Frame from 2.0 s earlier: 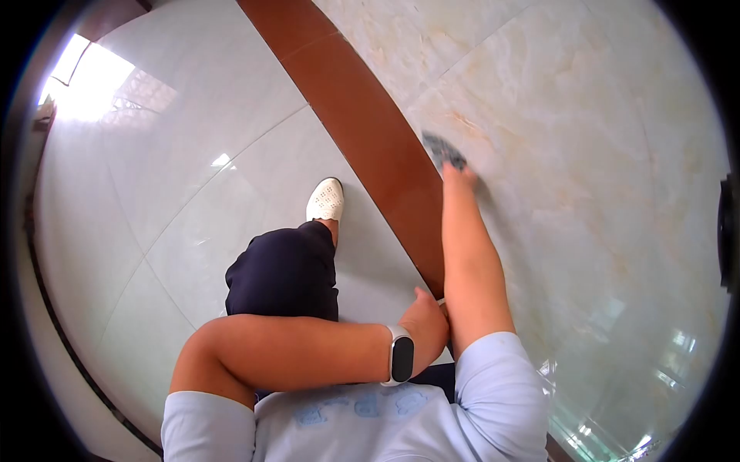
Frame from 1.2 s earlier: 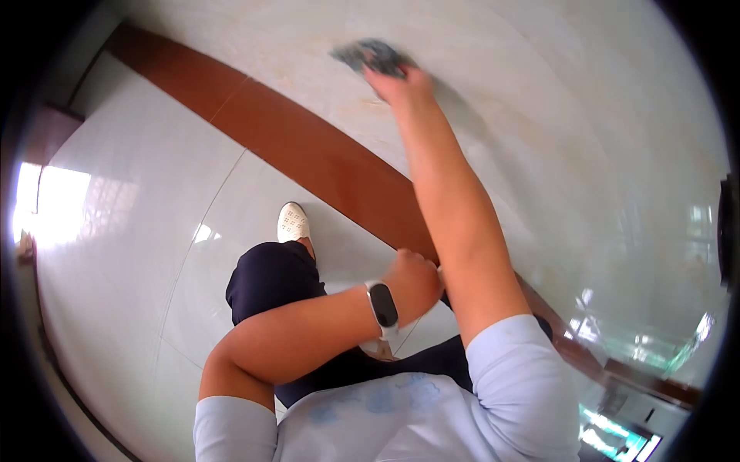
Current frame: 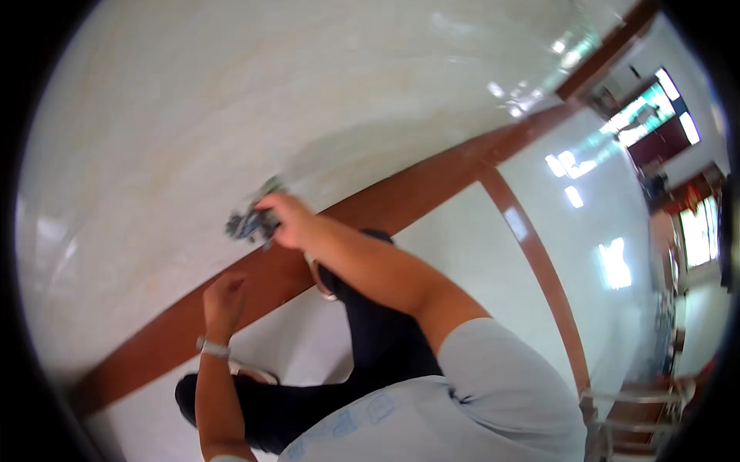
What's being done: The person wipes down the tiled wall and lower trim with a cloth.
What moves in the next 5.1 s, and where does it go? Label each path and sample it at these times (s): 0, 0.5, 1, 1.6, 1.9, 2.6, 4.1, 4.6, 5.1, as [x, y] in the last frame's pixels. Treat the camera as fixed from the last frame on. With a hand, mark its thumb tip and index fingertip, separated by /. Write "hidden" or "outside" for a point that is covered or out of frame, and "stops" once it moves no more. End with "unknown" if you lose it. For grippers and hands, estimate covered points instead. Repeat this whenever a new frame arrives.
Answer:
blue-grey striped cleaning cloth: [254, 217] [236, 237] [219, 271] [274, 129] [256, 265] [277, 180] [284, 206] [289, 262] [282, 259]
left hand: [243, 284]/[241, 277] [211, 259]/[220, 255] [195, 272]/[206, 263] [194, 325]/[203, 315] [188, 322]/[197, 313] [189, 327]/[199, 317] [205, 318]/[210, 313] [256, 294]/[258, 291] [256, 307]/[255, 298]
right hand: [258, 202]/[257, 200] [221, 217]/[224, 226] [217, 294]/[214, 266] [265, 144]/[285, 124] [254, 271]/[253, 258] [272, 166]/[282, 166] [269, 206]/[278, 202] [288, 273]/[294, 258] [281, 273]/[290, 255]

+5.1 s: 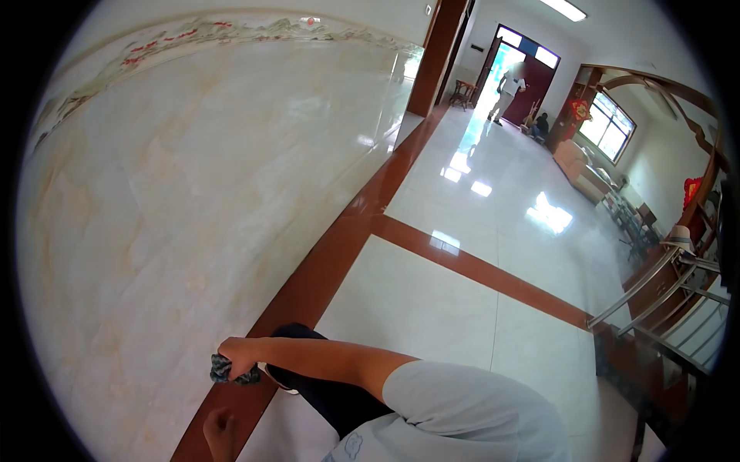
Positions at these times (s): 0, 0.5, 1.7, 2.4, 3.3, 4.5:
blue-grey striped cleaning cloth: [229, 370] [227, 370] [223, 376] [218, 375] [221, 372] [200, 404]
left hand: [229, 415]/[226, 409] [226, 420]/[227, 416] [239, 435]/[235, 429] [260, 457]/[253, 450] [267, 459]/[259, 449] [265, 442]/[259, 437]
right hand: [233, 380]/[234, 365] [231, 381]/[231, 366] [227, 386]/[225, 369] [217, 385]/[220, 371] [217, 381]/[221, 369] [192, 397]/[191, 401]

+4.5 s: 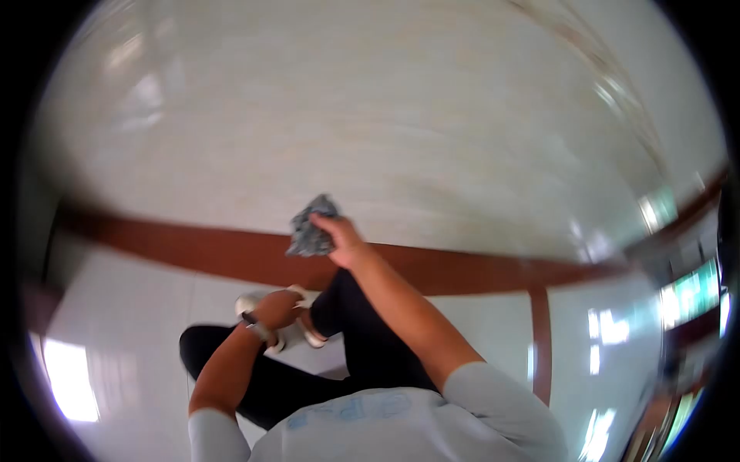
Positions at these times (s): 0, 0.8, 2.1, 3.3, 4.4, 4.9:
blue-grey striped cleaning cloth: [312, 228] [304, 242] [313, 233] [345, 393] [257, 270] [226, 239]
left hand: [302, 310]/[303, 302] [412, 334]/[415, 329] [299, 390]/[308, 386] [233, 321]/[239, 317] [208, 337]/[225, 329] [246, 379]/[258, 367]
right hand: [314, 215]/[308, 217] [298, 241]/[296, 245] [307, 227]/[307, 230] [359, 401]/[358, 393] [275, 268]/[263, 253] [239, 225]/[225, 221]

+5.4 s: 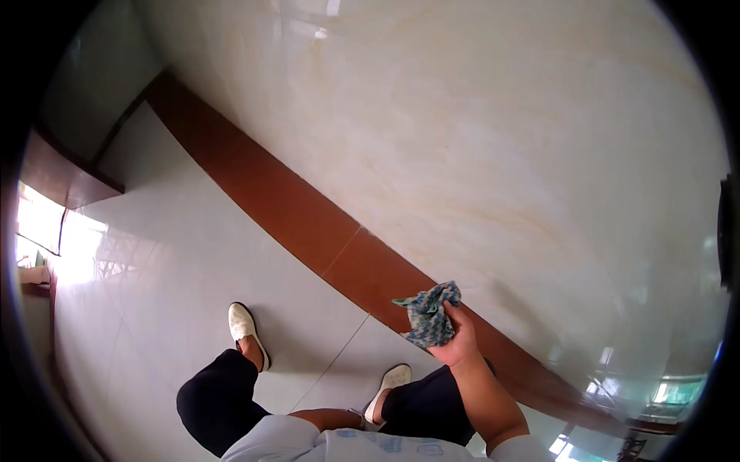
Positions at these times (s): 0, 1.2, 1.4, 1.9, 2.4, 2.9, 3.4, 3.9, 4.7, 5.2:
blue-grey striped cleaning cloth: [430, 315] [435, 301] [429, 304] [478, 264] [579, 78] [454, 167] outside outside [320, 1] [539, 25]
left hand: [378, 423]/[387, 413] [322, 310]/[329, 303] [310, 264]/[310, 263] [301, 218]/[302, 215] [307, 177]/[304, 173] [307, 194]/[311, 188] [308, 170]/[311, 164] [316, 185]/[322, 180] [309, 188]/[316, 182] [277, 176]/[284, 168]
right hand: [446, 302]/[430, 295] [440, 309]/[444, 291] [443, 309]/[439, 294] [490, 274]/[488, 258] [545, 72]/[592, 90] [436, 182]/[461, 167] outside outside [329, 20]/outside [497, 17]/[514, 7]

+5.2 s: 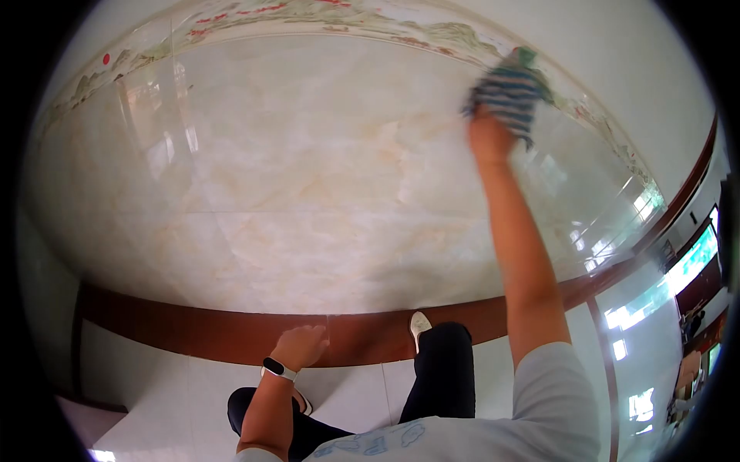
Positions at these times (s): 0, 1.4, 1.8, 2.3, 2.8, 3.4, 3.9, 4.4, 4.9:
blue-grey striped cleaning cloth: [510, 98] [179, 146] [221, 190] [187, 135] [176, 131] [178, 146] [197, 160] [183, 102] [200, 82]
left hand: [326, 342]/[321, 331] [258, 267]/[249, 253] [245, 278]/[240, 268] [258, 282]/[253, 270] [270, 282]/[266, 272] [274, 284]/[270, 274] [273, 289]/[270, 280] [273, 287]/[271, 279] [266, 292]/[262, 283]
right hand: [473, 102]/[481, 86] [196, 153]/[175, 125] [235, 182]/[219, 165] [196, 126]/[184, 106] [188, 111]/[182, 106] [189, 119]/[181, 111] [214, 140]/[202, 128] [201, 75]/[199, 60] [215, 55]/[212, 34]

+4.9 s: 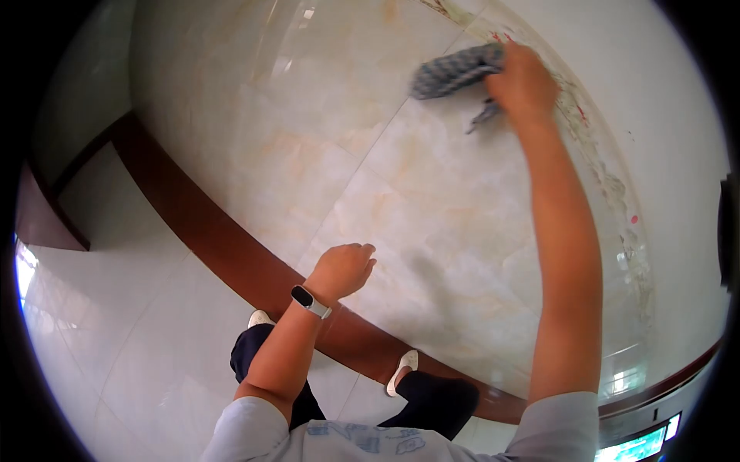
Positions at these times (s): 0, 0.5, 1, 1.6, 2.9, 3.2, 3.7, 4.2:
blue-grey striped cleaning cloth: [468, 75] [439, 98] [428, 97] [430, 95] [479, 138] [517, 114] [440, 41] [514, 111]
left hand: [371, 262]/[369, 252] [371, 272]/[369, 263] [379, 267]/[377, 259] [374, 271]/[370, 264] [372, 277]/[369, 267] [378, 284]/[374, 275] [379, 286]/[375, 277] [382, 295]/[375, 288]
right hand: [499, 74]/[506, 56] [474, 95]/[460, 69] [456, 79]/[453, 69] [457, 87]/[454, 82] [516, 137]/[507, 108] [527, 122]/[554, 80] [467, 42]/[484, 4] [532, 116]/[557, 74]

